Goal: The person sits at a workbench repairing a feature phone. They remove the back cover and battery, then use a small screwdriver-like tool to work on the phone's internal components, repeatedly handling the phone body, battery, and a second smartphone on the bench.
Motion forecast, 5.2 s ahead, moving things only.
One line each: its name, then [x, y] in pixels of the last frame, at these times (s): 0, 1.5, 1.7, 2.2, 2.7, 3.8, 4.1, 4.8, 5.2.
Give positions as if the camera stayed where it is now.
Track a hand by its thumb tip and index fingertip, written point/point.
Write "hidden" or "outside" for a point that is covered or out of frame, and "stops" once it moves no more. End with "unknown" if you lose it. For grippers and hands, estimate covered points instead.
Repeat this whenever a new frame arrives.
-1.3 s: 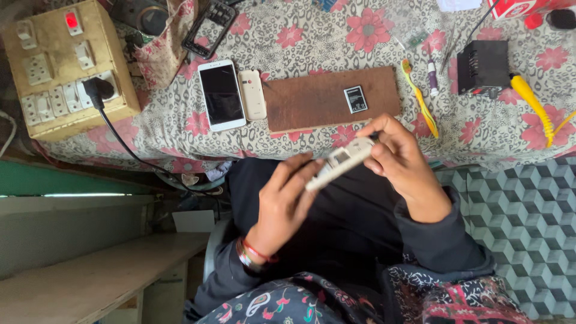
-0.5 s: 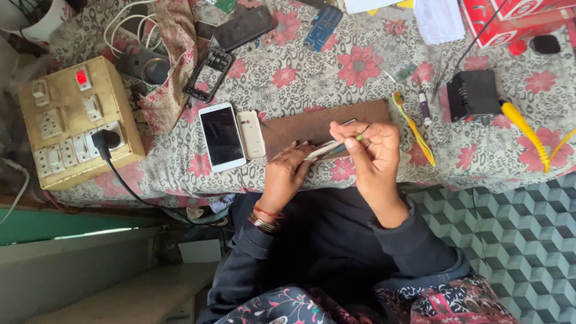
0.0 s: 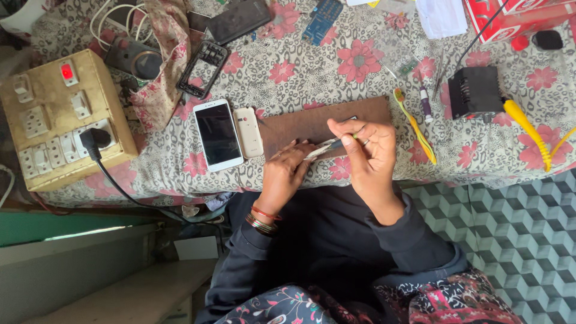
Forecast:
green and black screwdriver: [342, 142] [331, 122] [337, 132] [354, 137] [371, 141] [368, 166] [372, 160] [372, 165] [371, 150]
right hand: [345, 138]/[360, 132] [324, 119]/[327, 103] [327, 133]/[334, 123] [338, 166]/[352, 176] [362, 140]/[373, 134] [357, 153]/[369, 160] [362, 153]/[376, 158] [364, 163]/[376, 165] [375, 150]/[389, 144]

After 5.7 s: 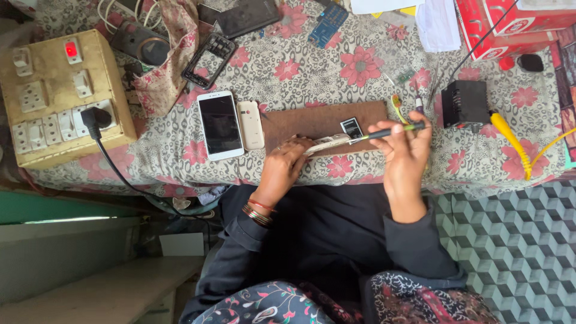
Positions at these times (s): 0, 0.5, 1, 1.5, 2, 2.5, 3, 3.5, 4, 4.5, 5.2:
white feature phone body: [326, 144] [322, 146] [316, 148] [326, 143] [324, 142] [328, 155] [322, 148] [309, 143] stops
green and black screwdriver: [383, 132] [345, 147] [332, 142] [333, 177] [399, 150] [366, 163] [336, 185] [352, 173] [383, 146] [352, 133] [343, 126]
left hand: [304, 156]/[310, 144] [304, 156]/[309, 143] [306, 153]/[308, 142] [306, 155]/[308, 144] [303, 156]/[312, 142] [308, 167]/[314, 148] [316, 156]/[320, 140] [312, 152]/[309, 142] [310, 153]/[318, 141] [306, 154]/[315, 141] [306, 153]/[314, 137]
right hand: [397, 124]/[409, 112] [346, 147]/[357, 137] [332, 142]/[339, 135] [324, 171]/[334, 181] [388, 144]/[393, 142] [349, 163]/[344, 141] [324, 181]/[329, 168] [342, 182]/[344, 153] [369, 153]/[401, 124] [343, 137]/[369, 120] [333, 133]/[354, 108]

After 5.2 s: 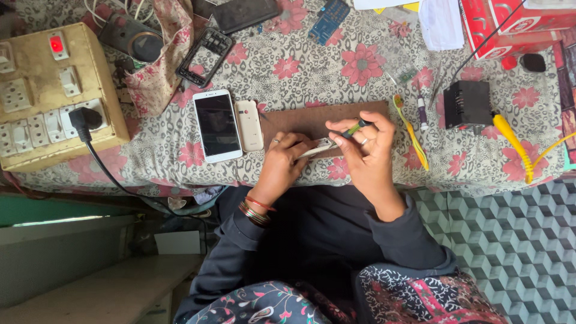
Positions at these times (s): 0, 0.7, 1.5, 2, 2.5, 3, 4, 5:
green and black screwdriver: [349, 132] [347, 144] [349, 155] [332, 158] [328, 157] [318, 161] [318, 188] [367, 148]
right hand: [338, 138]/[361, 113] [337, 149]/[362, 135] [338, 156]/[369, 145] [321, 161]/[347, 149] [316, 161]/[342, 147] [308, 161]/[330, 156] [303, 177]/[316, 187] [358, 150]/[371, 143]

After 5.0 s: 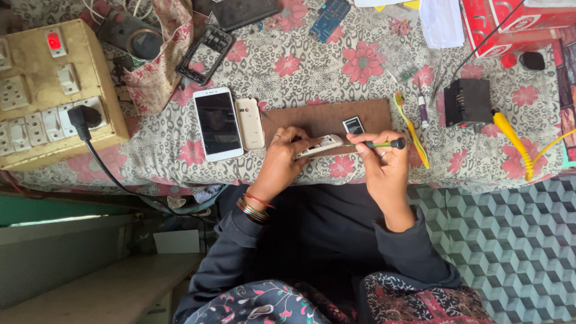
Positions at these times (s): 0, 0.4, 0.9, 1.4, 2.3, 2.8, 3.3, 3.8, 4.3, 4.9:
green and black screwdriver: [371, 145] [366, 138] [369, 161] [387, 147] [388, 149] [376, 157] [370, 123] [374, 124] [371, 122] [379, 129]
left hand: [309, 160]/[320, 139] [308, 160]/[318, 139] [309, 157]/[321, 137] [327, 159]/[327, 131] [321, 164]/[321, 134] [317, 163]/[320, 136] [318, 162]/[322, 132] [320, 164]/[323, 132] stops
right hand: [361, 146]/[376, 140] [355, 141]/[369, 132] [354, 155]/[371, 158] [375, 146]/[391, 144] [372, 149]/[391, 147] [359, 151]/[376, 154] [360, 125]/[371, 117] [367, 123]/[378, 118] [366, 121]/[376, 113] [372, 129]/[383, 125]

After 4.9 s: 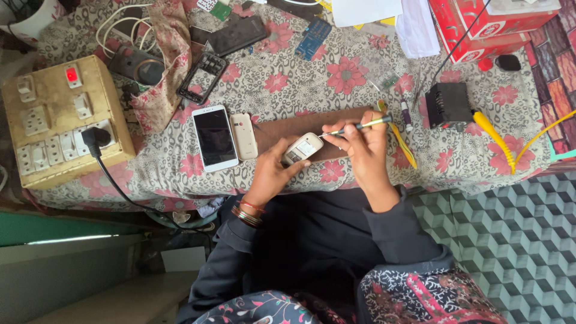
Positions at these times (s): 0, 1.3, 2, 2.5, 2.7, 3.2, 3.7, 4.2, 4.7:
white feature phone body: [301, 149] [301, 145] [297, 148] [296, 150] [294, 150] [286, 144] [285, 146] [289, 150] [288, 150]
green and black screwdriver: [356, 127] [326, 136] [317, 134] [311, 131] [310, 130] [311, 150] [302, 164] stops
left hand: [309, 164]/[300, 140] [296, 155]/[302, 135] [297, 158]/[296, 129] [295, 157]/[298, 132] [295, 157]/[298, 131] [284, 141]/[282, 115] [282, 139]/[285, 117] [287, 137]/[295, 125] [286, 137]/[294, 125]
right hand: [350, 127]/[359, 123] [305, 148]/[304, 120] [298, 147]/[299, 145] [294, 148]/[295, 145] [294, 147]/[295, 145] [294, 176]/[289, 140] [298, 174]/[287, 147] [297, 165]/[288, 142] [296, 167]/[285, 145]

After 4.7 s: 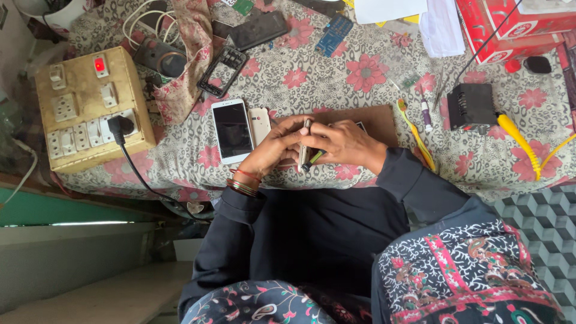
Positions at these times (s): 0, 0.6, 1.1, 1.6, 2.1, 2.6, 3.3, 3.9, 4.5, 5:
white feature phone body: [304, 145] [302, 147] [302, 145] [319, 153] [349, 227] [342, 223] [333, 224] [313, 155] [318, 142] [318, 142]
green and black screwdriver: [314, 159] [312, 160] [314, 160] [353, 177] [419, 252] [409, 254] [400, 247] [418, 187] [411, 123] hidden
left hand: [304, 132]/[311, 120] [303, 136]/[314, 121] [302, 131]/[313, 119] [310, 148]/[307, 137] [337, 236]/[334, 226] [333, 246]/[332, 225] [314, 231]/[320, 205] [322, 177]/[304, 149] [322, 192]/[300, 156] [276, 182]/[269, 156]
right hand: [312, 162]/[303, 139] [310, 163]/[299, 141] [311, 165]/[299, 135] [332, 168]/[334, 151] [361, 226]/[376, 212] [355, 231]/[368, 216] [351, 232]/[358, 217] [396, 179]/[403, 164] [418, 143]/[414, 122] [382, 123]/[382, 110]

